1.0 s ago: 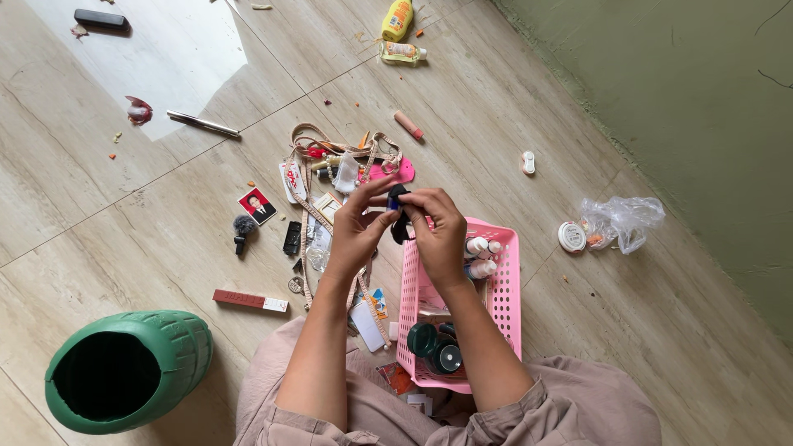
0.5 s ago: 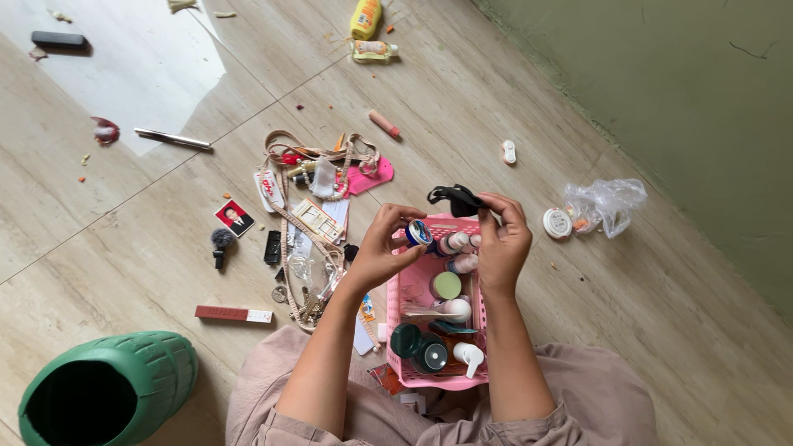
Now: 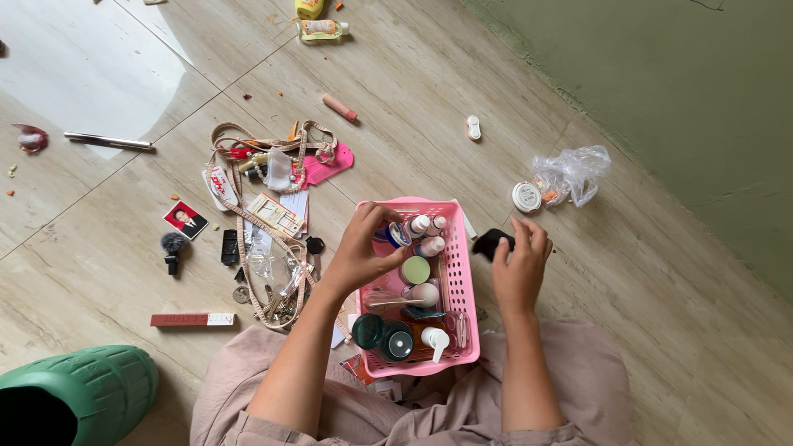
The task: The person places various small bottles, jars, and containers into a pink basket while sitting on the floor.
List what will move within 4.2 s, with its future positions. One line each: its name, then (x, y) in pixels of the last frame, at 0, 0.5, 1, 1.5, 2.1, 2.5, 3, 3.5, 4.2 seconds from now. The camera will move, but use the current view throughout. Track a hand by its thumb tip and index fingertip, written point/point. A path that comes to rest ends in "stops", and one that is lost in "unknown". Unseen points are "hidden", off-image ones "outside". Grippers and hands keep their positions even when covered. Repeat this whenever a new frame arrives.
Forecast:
small spray bottle with white cap: (418, 227) (420, 226) (441, 217) (418, 229) (419, 226) (420, 224) (421, 222) (432, 233) (445, 246)
small pale pink bottle with blue label: (430, 247) (430, 247) (430, 247) hidden hidden hidden hidden (404, 246) (405, 255)
left hand: (402, 249)/(396, 220) (394, 245)/(392, 218) (395, 243)/(391, 213) (394, 246)/(393, 218) (380, 233)/(388, 216) stops
right hand: (504, 240)/(510, 222) (411, 238)/(422, 209) (447, 218)/(453, 192) (397, 237)/(410, 218) (415, 246)/(421, 228) (416, 243)/(417, 225) (405, 223)/(418, 218) (400, 246)/(400, 233) (421, 263)/(405, 255)

